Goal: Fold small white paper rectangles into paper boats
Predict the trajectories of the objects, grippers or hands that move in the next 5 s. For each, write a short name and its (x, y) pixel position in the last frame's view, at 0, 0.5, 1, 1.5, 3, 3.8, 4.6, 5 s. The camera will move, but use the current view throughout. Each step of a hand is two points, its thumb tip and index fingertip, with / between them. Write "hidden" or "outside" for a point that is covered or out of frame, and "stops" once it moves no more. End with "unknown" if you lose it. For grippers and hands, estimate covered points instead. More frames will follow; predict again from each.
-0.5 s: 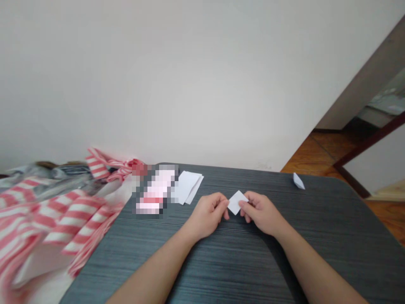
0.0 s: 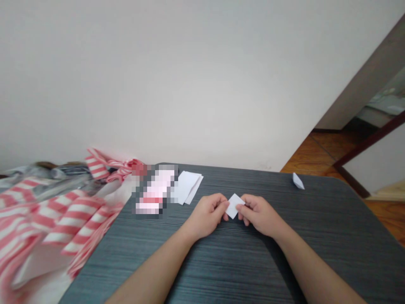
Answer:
left hand: (229, 203)/(227, 215) (228, 200)/(226, 210) (231, 204)/(234, 210) (232, 204)/(232, 212) (231, 200)/(228, 209) (232, 202)/(229, 211) (234, 206)/(235, 212) (233, 206)/(232, 213)
right hand: (236, 208)/(241, 217) (243, 202)/(233, 199) (240, 202)/(236, 203) (236, 206)/(236, 195) (238, 207)/(233, 207) (238, 206)/(236, 211) (239, 204)/(239, 207) (238, 204)/(238, 208)

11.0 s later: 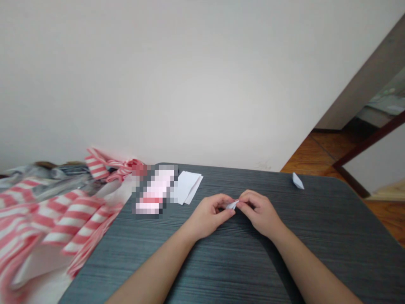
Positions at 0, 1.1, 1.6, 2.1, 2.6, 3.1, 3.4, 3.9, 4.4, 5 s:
white folded paper: (233, 205) (236, 212) (234, 211) (234, 213) (234, 215) (233, 211) (232, 211) (231, 207) (233, 210) (234, 208)
left hand: (235, 211)/(237, 206) (233, 209)/(234, 213) (231, 208)/(230, 213) (234, 209)/(227, 221) (233, 212)/(228, 222) (233, 207)/(228, 220) (233, 206)/(227, 219) (230, 204)/(229, 215) (233, 206)/(227, 220) (229, 203)/(224, 221)

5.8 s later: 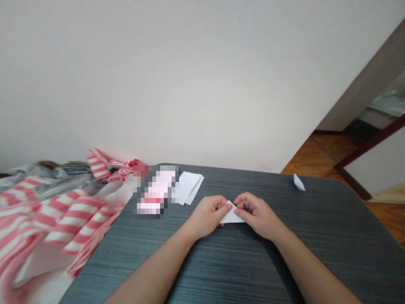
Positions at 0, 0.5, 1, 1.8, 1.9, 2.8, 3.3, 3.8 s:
right hand: (235, 212)/(235, 208) (236, 216)/(236, 215) (235, 220)/(234, 212) (235, 221)/(234, 213) (236, 221)/(233, 213) (237, 221)/(234, 213) (236, 212)/(235, 214) (238, 207)/(236, 209)

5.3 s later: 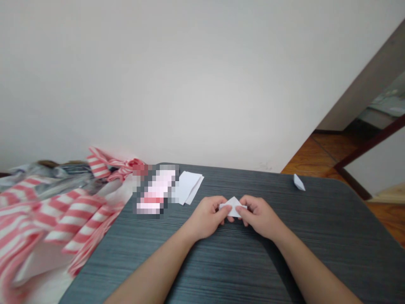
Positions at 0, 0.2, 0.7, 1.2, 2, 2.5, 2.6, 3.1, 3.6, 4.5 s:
white folded paper: (234, 208) (234, 208) (234, 205) (234, 203) (235, 202) (238, 200) (239, 200) (232, 198) (232, 210) (231, 204)
left hand: (233, 207)/(232, 217) (233, 207)/(233, 219) (230, 203)/(229, 214) (229, 201)/(228, 209) (228, 197)/(227, 206) (228, 199)/(223, 201) (231, 201)/(228, 203) (234, 206)/(237, 204) (232, 207)/(226, 216) (231, 202)/(230, 211)
right hand: (236, 209)/(239, 216) (235, 209)/(239, 218) (238, 207)/(242, 214) (240, 204)/(244, 212) (242, 203)/(244, 210) (243, 198)/(243, 196) (243, 197)/(243, 196) (238, 209)/(231, 202) (237, 206)/(238, 208) (237, 212)/(236, 201)

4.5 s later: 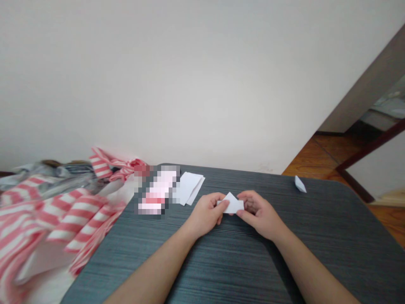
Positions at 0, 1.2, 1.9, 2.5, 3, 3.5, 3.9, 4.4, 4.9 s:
left hand: (231, 202)/(230, 211) (231, 204)/(233, 214) (232, 204)/(234, 216) (233, 207)/(234, 216) (231, 209)/(233, 219) (233, 206)/(232, 217) (234, 203)/(233, 215) (231, 202)/(231, 211) (230, 200)/(229, 210)
right hand: (237, 212)/(236, 201) (240, 205)/(240, 203) (240, 204)/(240, 212) (240, 204)/(243, 214) (237, 209)/(237, 215) (240, 207)/(243, 215) (241, 206)/(244, 213) (242, 204)/(244, 212) (243, 202)/(245, 210)

